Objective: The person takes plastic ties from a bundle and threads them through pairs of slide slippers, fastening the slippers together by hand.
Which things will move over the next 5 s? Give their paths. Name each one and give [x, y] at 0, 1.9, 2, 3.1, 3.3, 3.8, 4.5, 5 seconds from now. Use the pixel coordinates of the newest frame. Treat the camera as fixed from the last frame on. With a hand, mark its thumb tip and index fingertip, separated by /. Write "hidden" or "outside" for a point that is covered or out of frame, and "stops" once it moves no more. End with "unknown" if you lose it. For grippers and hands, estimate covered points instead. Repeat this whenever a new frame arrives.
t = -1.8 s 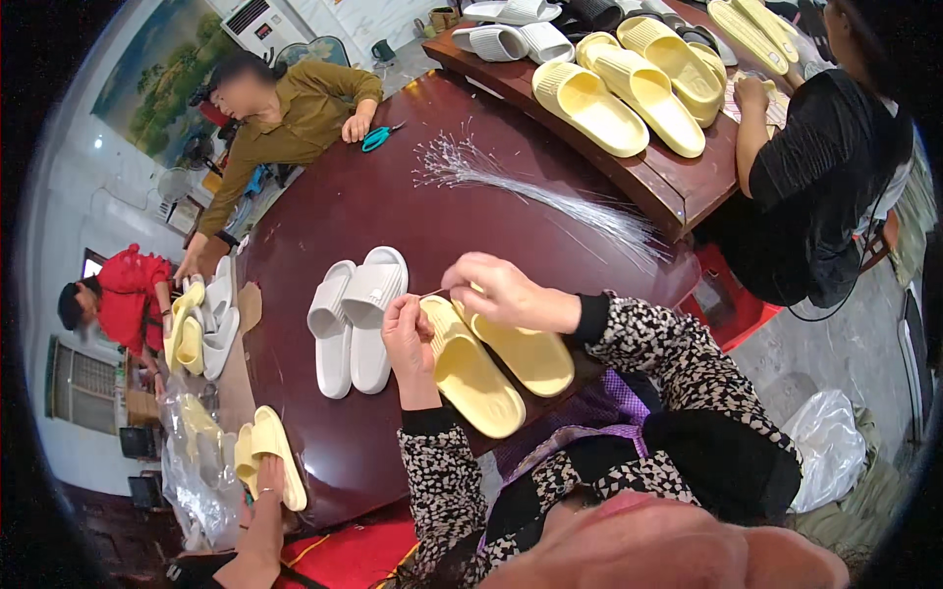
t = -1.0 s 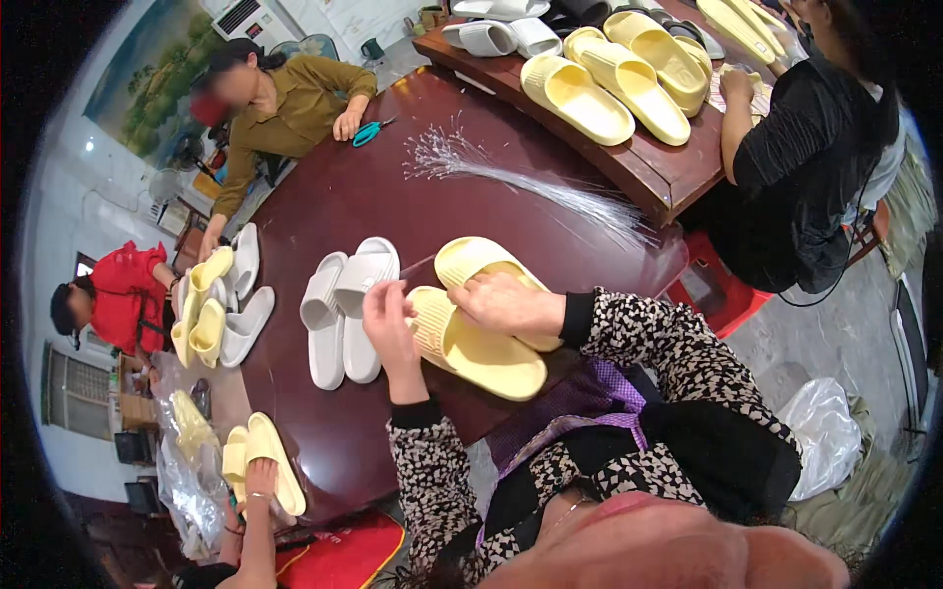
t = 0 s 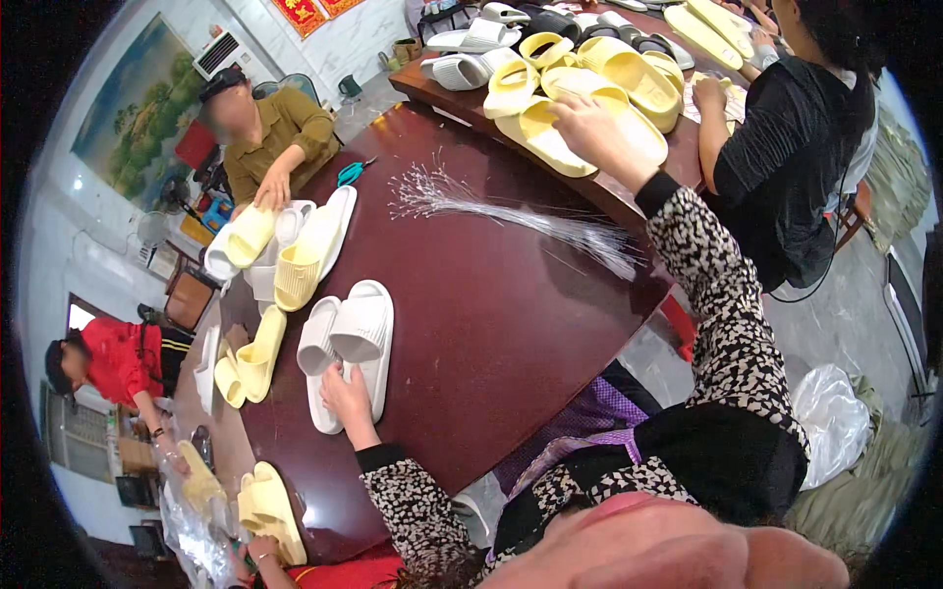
light grey slide slipper: [320, 362] [403, 370] stops
light grey slide slipper: [364, 346] [444, 331] stops
left hand: [354, 370]/[338, 368] [446, 358]/[426, 349] stops
right hand: [558, 124]/[552, 111] [505, 214]/[510, 211] [506, 210]/[511, 208] [499, 215]/[501, 213] [488, 214]/[491, 209] [504, 198]/[506, 195] [491, 212]/[497, 206] [488, 203]/[491, 200]

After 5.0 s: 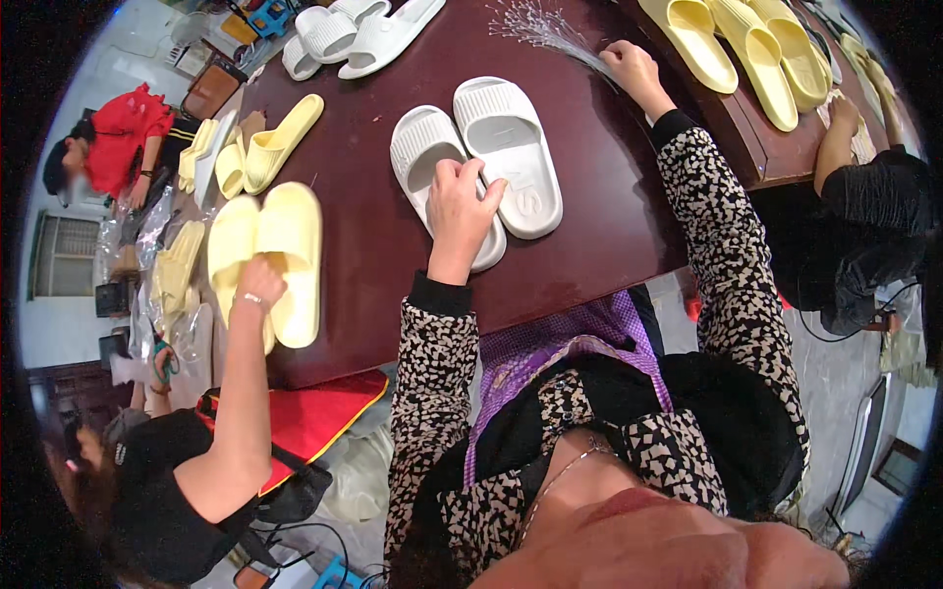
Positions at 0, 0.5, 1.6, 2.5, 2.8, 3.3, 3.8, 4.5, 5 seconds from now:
light grey slide slipper: [441, 183] [453, 181] [438, 210] stops
light grey slide slipper: [508, 156] [522, 161] [497, 185] stops
thin clear plastic tie: hidden [609, 52] [522, 187] hidden hidden [517, 283] [507, 249] hidden hidden
left hand: [500, 185]/[480, 168] [506, 189]/[490, 172] [521, 194]/[518, 191] [437, 250]/[430, 247] [483, 299]/[477, 293] [511, 302]/[505, 296] [504, 267]/[501, 263] [460, 191]/[456, 198] [463, 194]/[459, 201]
right hand: [607, 55]/[609, 54] [616, 46]/[617, 47] [538, 194]/[534, 188] [574, 235]/[559, 228] [537, 274]/[521, 270] [556, 266]/[535, 257] [535, 244]/[525, 237] [504, 101]/[508, 100] [491, 94]/[502, 88]

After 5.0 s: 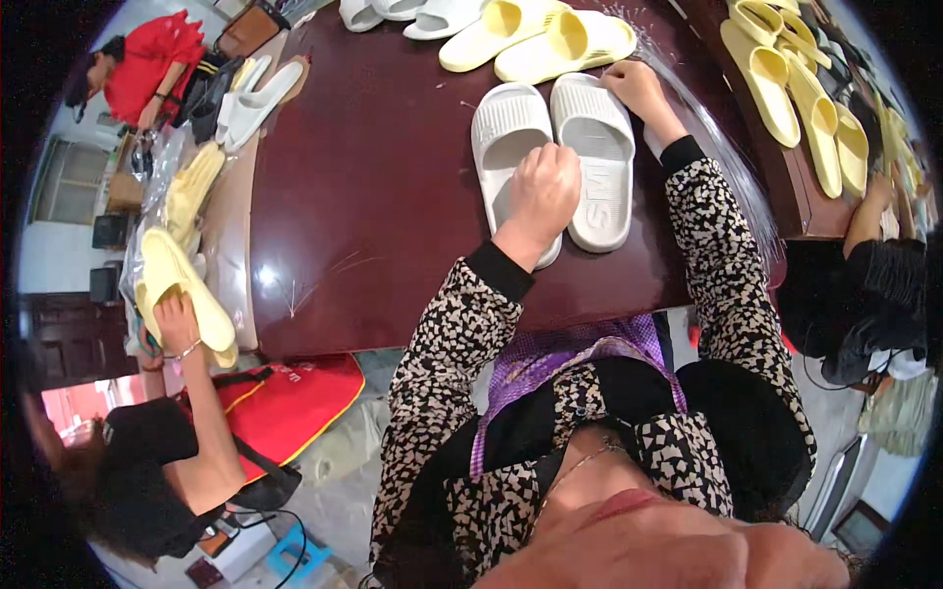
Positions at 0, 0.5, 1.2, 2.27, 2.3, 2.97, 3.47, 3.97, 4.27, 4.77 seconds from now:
light grey slide slipper: [514, 166] [516, 168] [530, 149] [539, 222] stops
thin clear plastic tie: hidden hidden hidden [548, 99] [561, 100] [547, 125] [546, 125] [545, 123] [544, 123] [557, 115]
left hand: [571, 162]/[565, 167] [552, 156]/[549, 152] [567, 131]/[564, 117] [542, 109]/[544, 109] [543, 110]/[544, 110] [538, 129]/[540, 130] [538, 124]/[539, 123] [539, 126]/[538, 124] [537, 127]/[536, 126] [544, 119]/[546, 117]
right hand: [600, 74]/[607, 73] [529, 52]/[529, 55] [524, 46]/[526, 48] [579, 113]/[578, 108] [582, 110]/[580, 107] [562, 131]/[559, 132] [560, 129]/[558, 131] [560, 127]/[560, 128] [560, 127]/[558, 130] [570, 118]/[568, 118]

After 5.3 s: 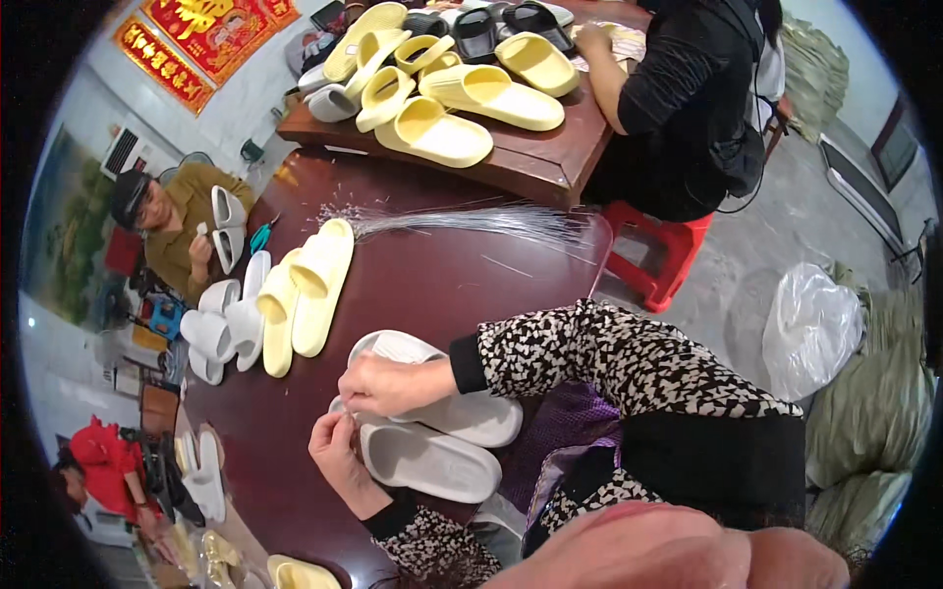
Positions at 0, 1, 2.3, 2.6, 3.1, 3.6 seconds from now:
left hand: [346, 416]/[344, 417] [345, 417]/[342, 416] [324, 423]/[322, 422] stops

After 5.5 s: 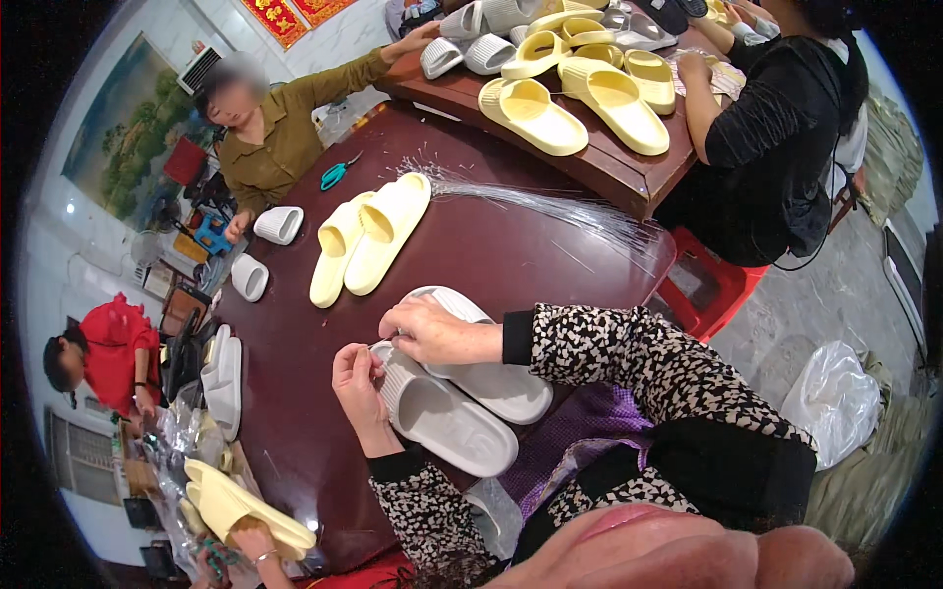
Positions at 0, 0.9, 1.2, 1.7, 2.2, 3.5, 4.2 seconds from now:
thin clear plastic tie: [377, 343] [378, 348] [375, 346] [371, 345] [374, 347] [364, 349] [360, 352]
left hand: [362, 349]/[362, 346] [360, 352]/[361, 349] [359, 350]/[360, 349] [351, 352]/[350, 350] [358, 353]/[357, 351] [341, 361]/[340, 360] [331, 367]/[333, 364]
right hand: [399, 341]/[389, 335] [401, 345]/[394, 344] [397, 345]/[394, 344] [398, 345]/[395, 345] [402, 345]/[393, 342] [401, 346]/[390, 337] [442, 389]/[434, 375]

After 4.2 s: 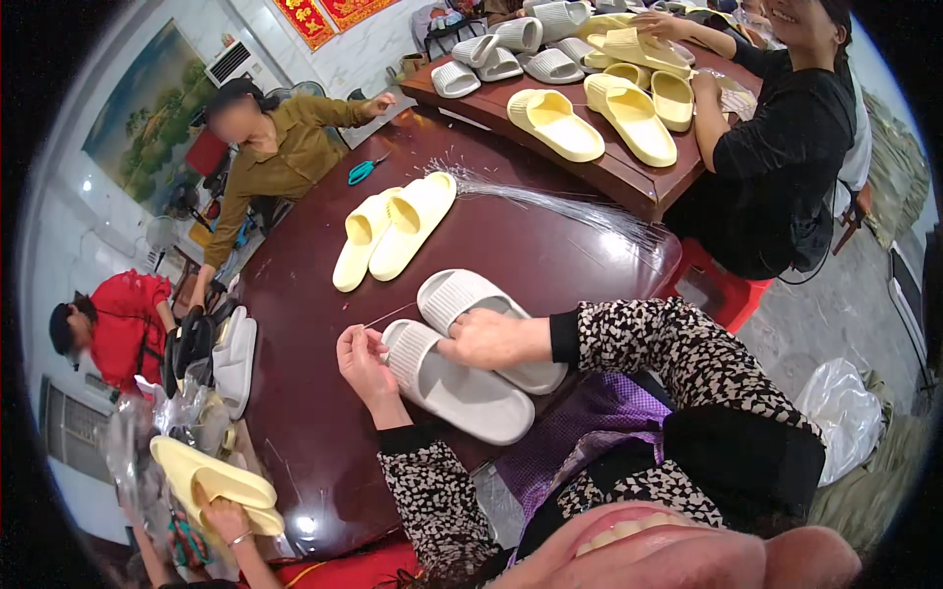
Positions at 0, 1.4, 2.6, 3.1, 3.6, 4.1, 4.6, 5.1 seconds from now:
light grey slide slipper: [454, 384] [579, 69] stops
light grey slide slipper: [491, 327] [647, 64] stops
right hand: [462, 356]/[454, 342] [542, 164]/[540, 157] [543, 184]/[543, 188] [549, 180]/[549, 184] [547, 182]/[549, 184] [551, 181]/[552, 182] [551, 176]/[550, 174] [535, 158]/[535, 156]

